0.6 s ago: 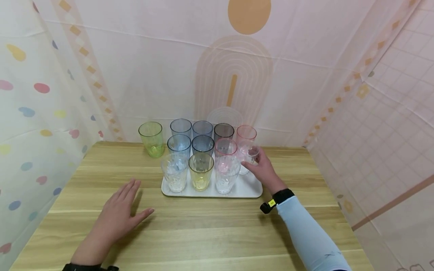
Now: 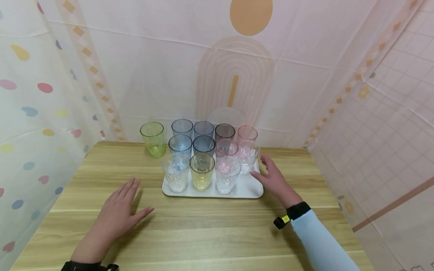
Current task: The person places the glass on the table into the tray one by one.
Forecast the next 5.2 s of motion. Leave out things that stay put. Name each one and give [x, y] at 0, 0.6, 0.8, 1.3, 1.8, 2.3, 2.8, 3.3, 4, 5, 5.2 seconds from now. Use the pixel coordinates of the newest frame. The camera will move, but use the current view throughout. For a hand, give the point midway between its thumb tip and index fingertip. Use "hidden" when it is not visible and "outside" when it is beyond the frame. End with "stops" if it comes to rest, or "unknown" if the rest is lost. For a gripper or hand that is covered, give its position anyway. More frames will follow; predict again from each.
green glass: [154, 139] [154, 139] [154, 139] [154, 139] [154, 139] [143, 148] [126, 182] [159, 202] [209, 210] [226, 213] [235, 211]
left hand: [139, 193] [137, 193] [137, 193] [126, 158] [140, 132] [130, 141] [114, 176] [146, 196] [196, 205] [193, 206] [176, 203]
right hand: [246, 163] [257, 196] [258, 202] [257, 205] [259, 206] [260, 206] [260, 205] [255, 204] [230, 205] [216, 209] [224, 207]

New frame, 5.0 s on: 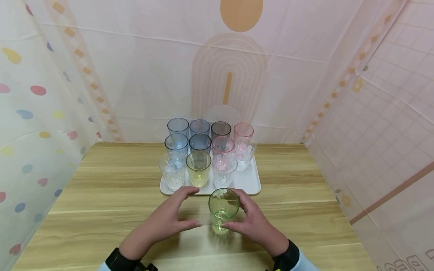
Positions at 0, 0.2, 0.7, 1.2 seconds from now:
green glass: [222, 210] [231, 207] [245, 206] [250, 188]
left hand: [190, 204] [173, 202] [149, 197] [147, 197]
right hand: [213, 206] [221, 204] [235, 202] [241, 185]

